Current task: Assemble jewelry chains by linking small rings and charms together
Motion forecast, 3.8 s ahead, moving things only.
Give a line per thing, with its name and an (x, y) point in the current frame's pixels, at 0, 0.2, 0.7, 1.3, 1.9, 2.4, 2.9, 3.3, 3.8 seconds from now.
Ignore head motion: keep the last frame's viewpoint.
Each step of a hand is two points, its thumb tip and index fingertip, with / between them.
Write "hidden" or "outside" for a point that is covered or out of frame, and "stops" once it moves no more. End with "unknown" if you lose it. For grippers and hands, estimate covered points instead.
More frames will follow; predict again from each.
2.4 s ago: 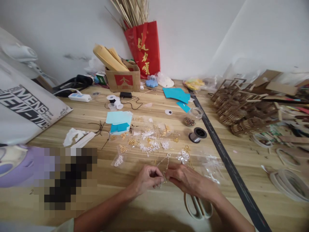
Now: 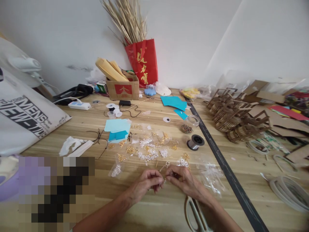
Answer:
small jewelry chain with rings and charms: (164, 180) (165, 180) (164, 182) (161, 184) (158, 184) (157, 183) (162, 181) stops
left hand: (164, 180)/(161, 184) (164, 179)/(161, 183) (167, 182)/(160, 186) (168, 188)/(160, 193) (163, 172)/(163, 183) (161, 171)/(160, 183) (167, 184)/(164, 187) (167, 184)/(162, 187) (165, 179)/(161, 184)
right hand: (167, 178)/(166, 181) (168, 178)/(167, 182) (167, 181)/(165, 183) (164, 182)/(163, 186) (165, 184)/(163, 183) (162, 185)/(161, 190) (164, 180)/(162, 185) (164, 175)/(162, 180) (171, 181)/(170, 185)

